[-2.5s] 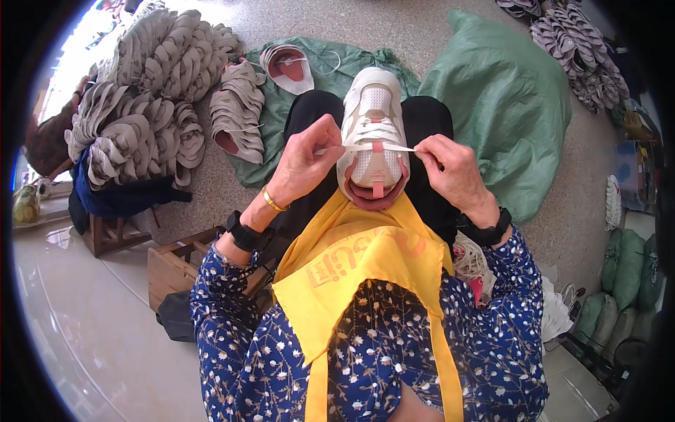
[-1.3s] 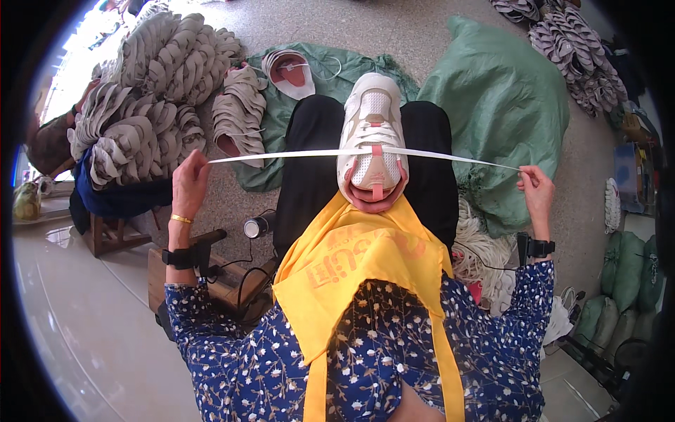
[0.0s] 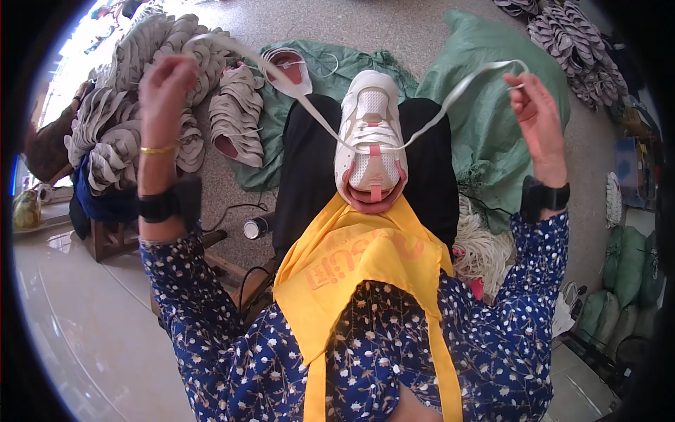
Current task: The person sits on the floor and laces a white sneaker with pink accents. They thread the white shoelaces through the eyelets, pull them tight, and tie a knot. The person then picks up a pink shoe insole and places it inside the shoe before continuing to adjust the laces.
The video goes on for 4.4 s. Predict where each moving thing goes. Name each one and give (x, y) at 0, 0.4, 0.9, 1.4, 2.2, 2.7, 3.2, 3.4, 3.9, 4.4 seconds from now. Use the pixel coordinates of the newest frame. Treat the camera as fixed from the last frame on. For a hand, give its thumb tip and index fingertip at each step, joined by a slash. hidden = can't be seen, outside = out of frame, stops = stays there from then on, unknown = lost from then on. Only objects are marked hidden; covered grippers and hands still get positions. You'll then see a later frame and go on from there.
left hand: (197, 72)/(201, 74) (329, 174)/(322, 174) (335, 156)/(329, 159) (336, 153)/(329, 156) (344, 154)/(338, 153) (346, 164)/(332, 160) (344, 166)/(342, 153) (345, 164)/(341, 151) (344, 155)/(343, 145) (345, 157)/(342, 147)
right hand: (519, 79)/(511, 79) (419, 146)/(418, 145) (409, 148)/(417, 147) (405, 150)/(413, 147) (404, 153)/(415, 149) (410, 164)/(427, 161) (408, 161)/(408, 150) (409, 159)/(406, 144) (406, 159)/(402, 150) (405, 151)/(406, 147)

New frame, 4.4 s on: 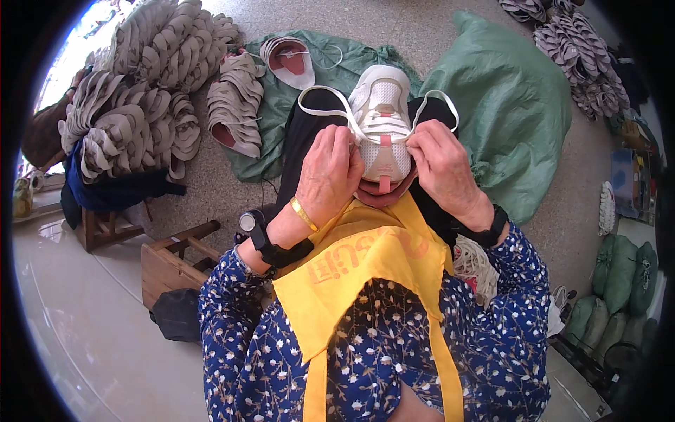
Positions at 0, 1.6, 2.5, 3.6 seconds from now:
white and pink sneaker upper: (383, 134) (383, 120) (394, 142) (394, 142)
flat white shoelace: (384, 137) (367, 124) (368, 110) (381, 145)
left hand: (353, 151)/(351, 140) (349, 148)/(349, 142) (388, 150)/(390, 139) (335, 147)/(329, 136)
right hand: (414, 148)/(416, 145) (371, 147)/(375, 144) (394, 112)/(393, 122) (439, 151)/(446, 149)

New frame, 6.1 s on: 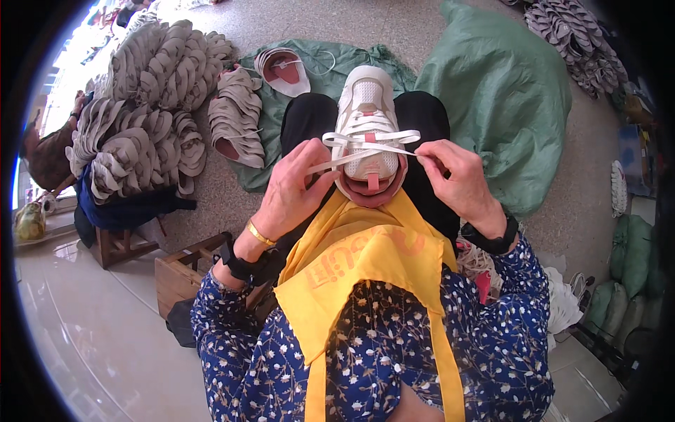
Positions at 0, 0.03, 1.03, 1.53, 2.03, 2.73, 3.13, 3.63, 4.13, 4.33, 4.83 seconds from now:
flat white shoelace: (369, 146) (369, 146) (369, 146) (371, 141) (372, 133) (373, 133) (369, 133) (372, 129) stops
left hand: (330, 169)/(323, 164) (330, 168)/(323, 164) (247, 177)/(242, 174) (270, 89)/(263, 94) (330, 165)/(325, 168) (327, 163)/(320, 163) (324, 156)/(318, 157) (329, 154)/(323, 152) (332, 157)/(328, 155) (337, 157)/(333, 155) (341, 158)/(337, 156)
right hand: (426, 157)/(425, 151) (427, 157)/(426, 152) (476, 174)/(475, 171) (465, 116)/(462, 123) (419, 147)/(419, 145) (411, 149)/(415, 149) (404, 153)/(409, 153) (414, 153)/(414, 151) stops

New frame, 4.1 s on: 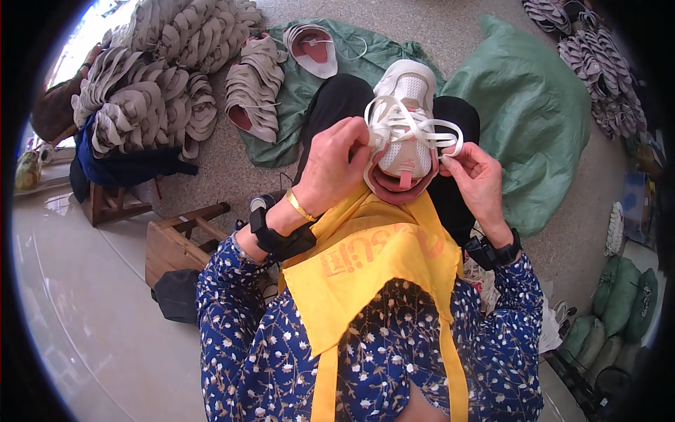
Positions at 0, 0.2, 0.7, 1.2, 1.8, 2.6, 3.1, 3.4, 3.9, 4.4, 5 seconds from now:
flat white shoelace: (407, 126) (408, 125) (408, 124) (410, 127) (409, 125) (409, 129) (400, 119) (404, 125) (404, 138) stops
left hand: (363, 146)/(360, 142) (369, 146)/(367, 144) (373, 148)/(371, 145) (375, 156)/(365, 147) (373, 149)/(371, 141) (371, 150)/(361, 145) (367, 147)/(362, 143) (370, 146)/(365, 142) (367, 155)/(367, 143) (374, 147)/(369, 143) (359, 146)/(353, 146)
right hand: (445, 157)/(444, 153) (445, 157)/(444, 154) (441, 156)/(442, 156) (436, 168)/(446, 157) (441, 169)/(440, 157) (393, 202)/(398, 197) (380, 152)/(385, 149) (395, 163)/(400, 164) (430, 194)/(433, 196) (439, 155)/(444, 158) (435, 164)/(444, 152)

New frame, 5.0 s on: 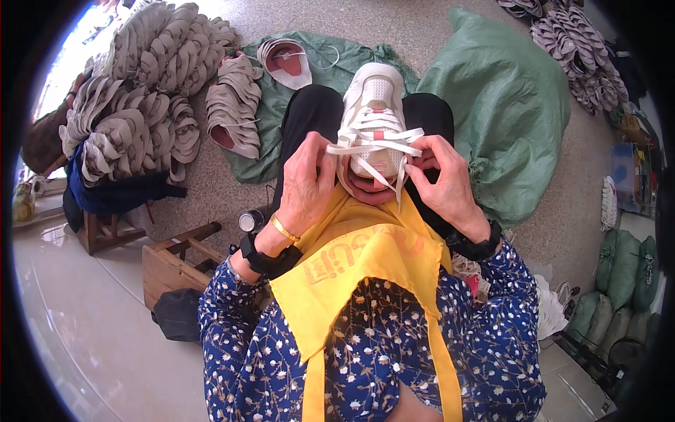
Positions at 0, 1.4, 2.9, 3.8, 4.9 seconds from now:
white and pink sneaker upper: (373, 133) (325, 109) (371, 112) hidden hidden
flat white shoelace: (374, 143) (305, 54) (336, 115) hidden hidden
white and pink sneaker upper: hidden (384, 122) (499, 96) (387, 131) (375, 131)
left hand: (333, 154)/(327, 154) (306, 161)/(285, 134) (357, 180)/(361, 158) (328, 155)/(322, 148) (343, 163)/(342, 156)
right hand: (410, 162)/(417, 149) (381, 188)/(379, 173) (548, 148)/(534, 131) (396, 202)/(404, 187) (396, 174)/(409, 166)

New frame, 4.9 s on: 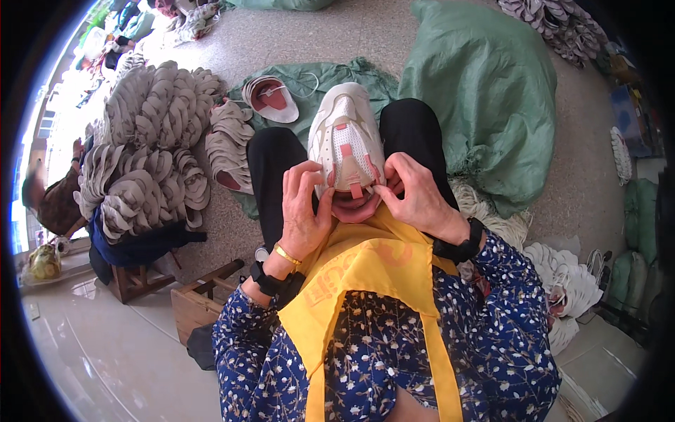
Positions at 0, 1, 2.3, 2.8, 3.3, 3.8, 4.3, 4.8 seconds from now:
flat white shoelace: hidden hidden hidden (479, 180) (405, 149) (413, 136) (420, 143) (366, 160)
left hand: (326, 188)/(322, 182) (314, 193)/(306, 188) (314, 190)/(306, 185) (314, 189)/(306, 184) (372, 138)/(378, 127) (358, 139)/(355, 151) (334, 142)/(330, 157) (360, 160)/(352, 165)
right hand: (380, 186)/(390, 175) (472, 232)/(473, 227) (473, 217)/(476, 219) (484, 165)/(487, 165) (409, 149)/(414, 142) (466, 129)/(459, 124) (505, 142)/(503, 140) (373, 162)/(359, 140)

